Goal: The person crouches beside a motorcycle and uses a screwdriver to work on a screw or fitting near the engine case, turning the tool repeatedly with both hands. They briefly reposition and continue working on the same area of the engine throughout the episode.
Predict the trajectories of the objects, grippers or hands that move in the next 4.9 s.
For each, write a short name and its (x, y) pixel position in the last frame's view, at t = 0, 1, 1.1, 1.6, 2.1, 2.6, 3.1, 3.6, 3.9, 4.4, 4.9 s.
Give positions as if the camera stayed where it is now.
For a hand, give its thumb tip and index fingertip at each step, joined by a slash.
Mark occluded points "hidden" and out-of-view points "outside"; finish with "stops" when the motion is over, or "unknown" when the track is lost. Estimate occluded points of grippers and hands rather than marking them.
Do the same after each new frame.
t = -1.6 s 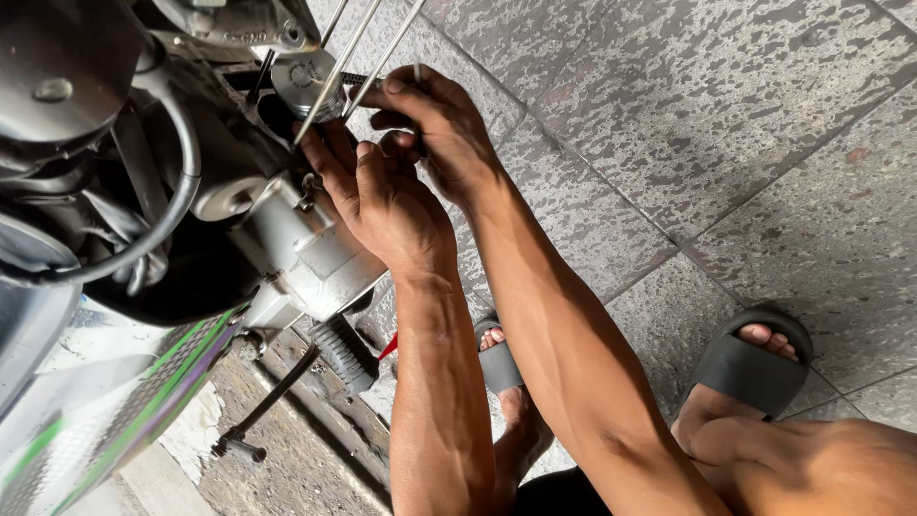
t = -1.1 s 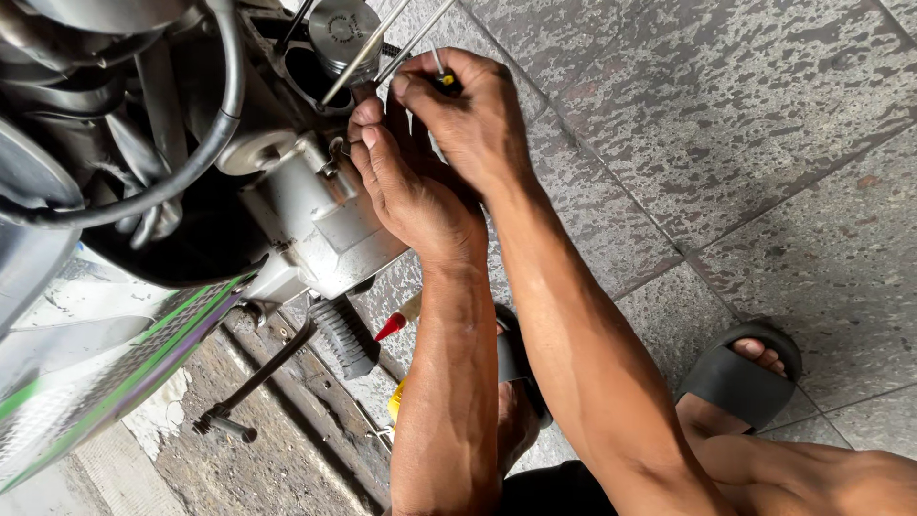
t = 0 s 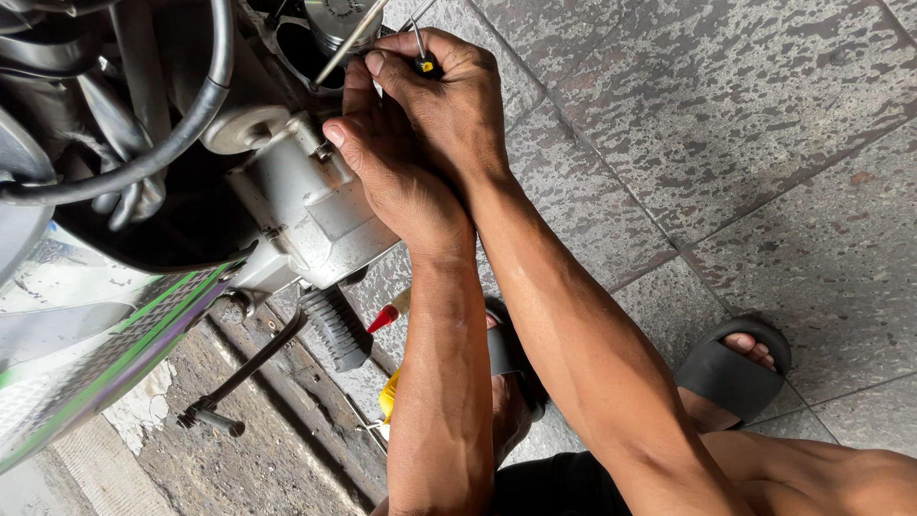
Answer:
small yellow and black screwdriver: (424, 60) (424, 61) (421, 63) (413, 75) (420, 67) (422, 64) (416, 68) (425, 68) (423, 71) (416, 80) (415, 83)

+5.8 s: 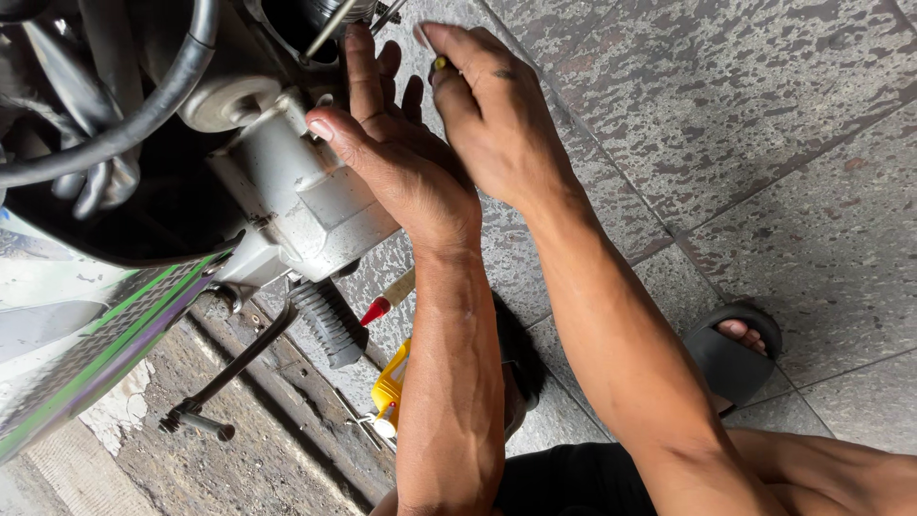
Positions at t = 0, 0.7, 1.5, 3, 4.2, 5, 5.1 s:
small yellow and black screwdriver: (438, 60) (382, 50) (403, 34) (400, 24) (415, 41) (387, 47) (386, 46)
left hand: (313, 133)/(360, 34) (293, 134)/(354, 35) (293, 143)/(355, 30) (302, 138)/(358, 39) stops
right hand: (435, 69)/(424, 21) (399, 61)/(377, 31) (372, 25)/(375, 24) (371, 29)/(375, 60) (422, 52)/(404, 34) (392, 63)/(390, 42) (390, 65)/(386, 40)

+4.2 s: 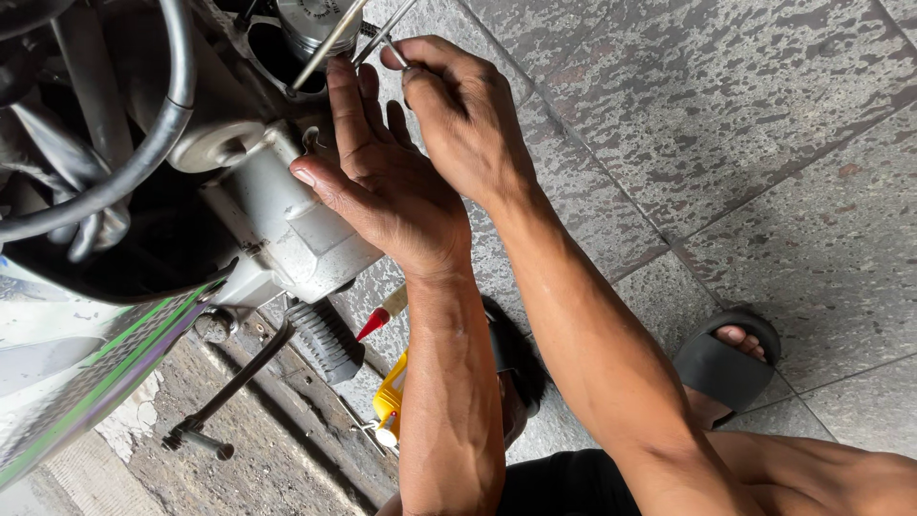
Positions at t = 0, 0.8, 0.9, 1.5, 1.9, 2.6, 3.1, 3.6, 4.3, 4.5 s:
small yellow and black screwdriver: (403, 63) (375, 70) (373, 69) hidden hidden hidden outside (469, 14) outside outside
left hand: (296, 175)/(345, 70) (294, 169)/(349, 65) (296, 170)/(348, 67) (319, 161)/(369, 59) (368, 104)/(400, 22) (396, 95)/(455, 6) (381, 69)/outside (342, 145)/(370, 33) (332, 121)/(364, 4) (332, 121)/(363, 9)
right hand: (410, 74)/(391, 56) (380, 86)/(377, 66) (378, 87)/(373, 63) (389, 62)/(381, 50) (416, 19)/(403, 22) (454, 1)/outside outside (416, 7)/outside outside outside

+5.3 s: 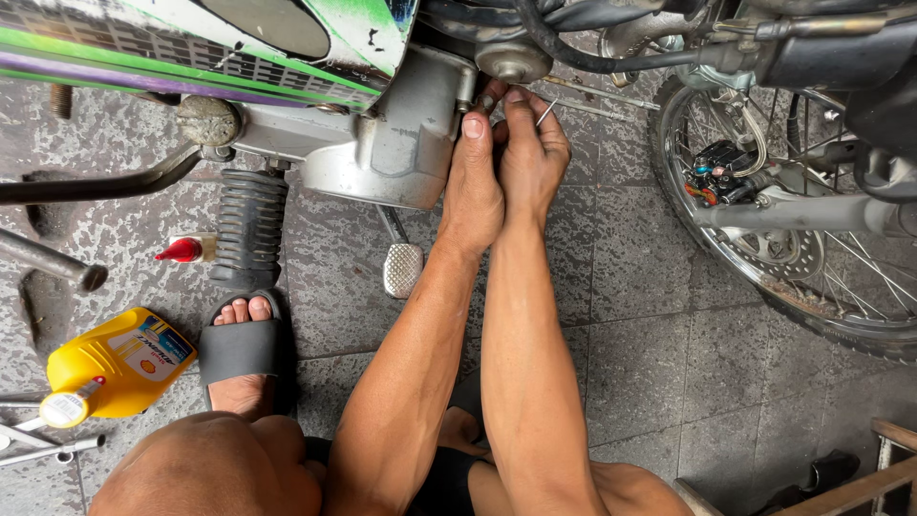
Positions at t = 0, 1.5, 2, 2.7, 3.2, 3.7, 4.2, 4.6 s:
small yellow and black screwdriver: (543, 116) hidden hidden (580, 190) (583, 191) (564, 178) (570, 175) hidden
left hand: (472, 121)/(500, 86) (465, 128)/(491, 92) (516, 140)/(491, 110) (526, 146)/(482, 110) (526, 124)/(490, 105) (506, 104)/(508, 102) (531, 106)/(509, 98) (505, 101)/(516, 120)
right hand: (517, 100)/(504, 100) (508, 94)/(489, 107) (543, 138)/(529, 167) (592, 153)/(572, 182) (595, 155)/(574, 184) (572, 141)/(556, 172) (579, 138)/(560, 170) (544, 118)/(529, 148)

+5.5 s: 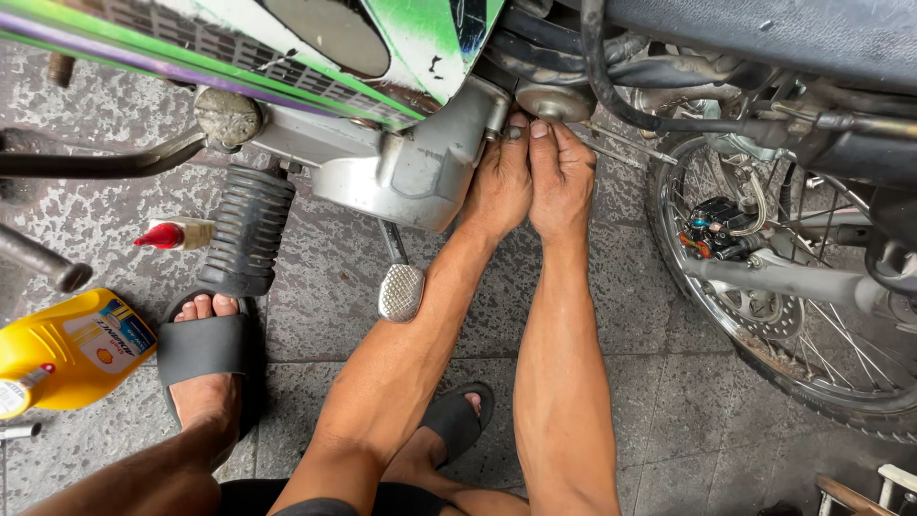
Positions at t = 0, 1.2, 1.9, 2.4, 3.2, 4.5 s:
small yellow and black screwdriver: hidden hidden (552, 188) (560, 143) (560, 191) (584, 143)
left hand: (518, 118)/(535, 121) (527, 120)/(543, 137) (534, 117)/(534, 119) (544, 110)/(544, 111) (542, 116)/(561, 113) (546, 123)/(558, 113)
right hand: (540, 126)/(519, 128) (547, 126)/(526, 123) (555, 169)/(544, 145) (558, 148)/(556, 126) (572, 153)/(560, 142) (560, 122)/(552, 119)

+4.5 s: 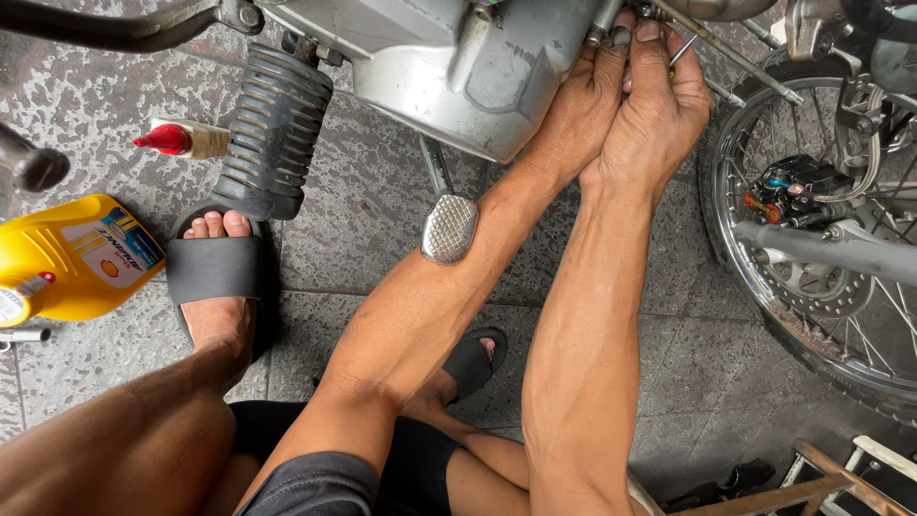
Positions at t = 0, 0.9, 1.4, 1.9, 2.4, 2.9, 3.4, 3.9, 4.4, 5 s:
small yellow and black screwdriver: (673, 60) (648, 126) (625, 145) (648, 78) (645, 59) (650, 53) (647, 43) hidden hidden (649, 47)
left hand: (623, 33)/(633, 24) (633, 29)/(658, 25) (627, 31)/(655, 41) (627, 28)/(648, 25) (636, 25)/outside (643, 31)/outside (657, 42)/outside (643, 52)/(667, 37) (638, 48)/(664, 24) (636, 35)/(639, 34)
right hand: (648, 30)/(638, 25) (675, 103)/(641, 96) (646, 125)/(624, 93) (651, 91)/(649, 48) (649, 74)/(655, 29) (651, 64)/(667, 29) (641, 58)/(659, 24) (637, 52)/(646, 30) (643, 54)/(635, 36) (651, 59)/(645, 36)

